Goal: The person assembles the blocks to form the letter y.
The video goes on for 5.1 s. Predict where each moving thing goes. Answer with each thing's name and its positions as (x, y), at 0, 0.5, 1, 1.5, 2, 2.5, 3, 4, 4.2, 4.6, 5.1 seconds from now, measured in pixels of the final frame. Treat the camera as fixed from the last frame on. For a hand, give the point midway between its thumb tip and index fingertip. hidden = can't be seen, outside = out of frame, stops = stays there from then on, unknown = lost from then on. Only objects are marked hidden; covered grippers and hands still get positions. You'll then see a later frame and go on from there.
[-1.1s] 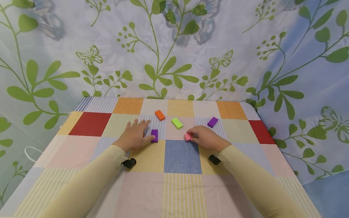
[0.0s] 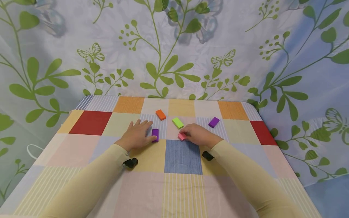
purple block: (214, 122) (214, 122) (214, 122) (214, 122) (214, 122) (214, 121) (214, 121) (209, 122) (206, 122) (200, 124) (195, 126)
right hand: (185, 137) (184, 137) (188, 133) (204, 122) (218, 121) (218, 122) (218, 123) (212, 123) (210, 123) (203, 125) (199, 127)

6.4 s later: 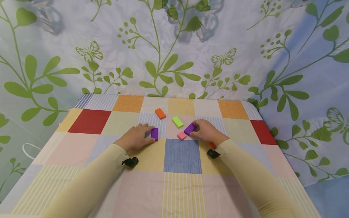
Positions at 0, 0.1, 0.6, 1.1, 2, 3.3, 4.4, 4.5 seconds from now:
right hand: (194, 129) (194, 129) (193, 129) (193, 130) (193, 130) (212, 134) (218, 139) (218, 139)

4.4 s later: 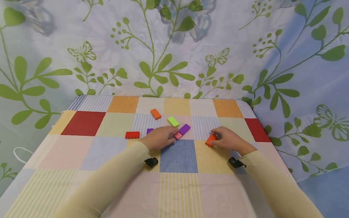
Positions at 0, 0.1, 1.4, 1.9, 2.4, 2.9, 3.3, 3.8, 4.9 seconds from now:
orange block: (211, 140) (211, 140) (210, 139) (208, 134) (203, 128) (199, 124) (196, 122) (194, 122) (191, 122)
right hand: (213, 138) (213, 138) (213, 139) (211, 134) (205, 128) (201, 124) (198, 122) (196, 121) (195, 122)

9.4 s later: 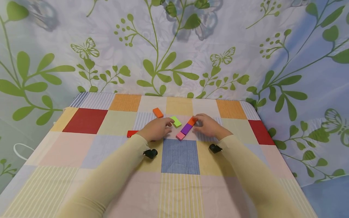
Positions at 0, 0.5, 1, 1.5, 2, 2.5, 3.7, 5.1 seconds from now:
left hand: (175, 127) (170, 122) (169, 122) (173, 121) (178, 121) (179, 123) (177, 124) (175, 126)
right hand: (196, 124) (194, 128) (193, 132) (193, 134) (193, 134) (193, 134) (191, 131) unknown

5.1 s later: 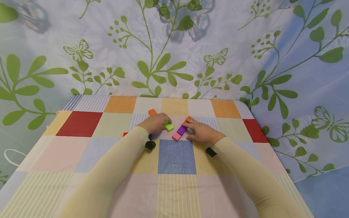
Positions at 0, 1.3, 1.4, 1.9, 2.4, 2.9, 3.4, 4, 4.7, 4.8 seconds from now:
left hand: (170, 126) (171, 130) (172, 131) (173, 131) (173, 130) (173, 129) (168, 121) (159, 114) stops

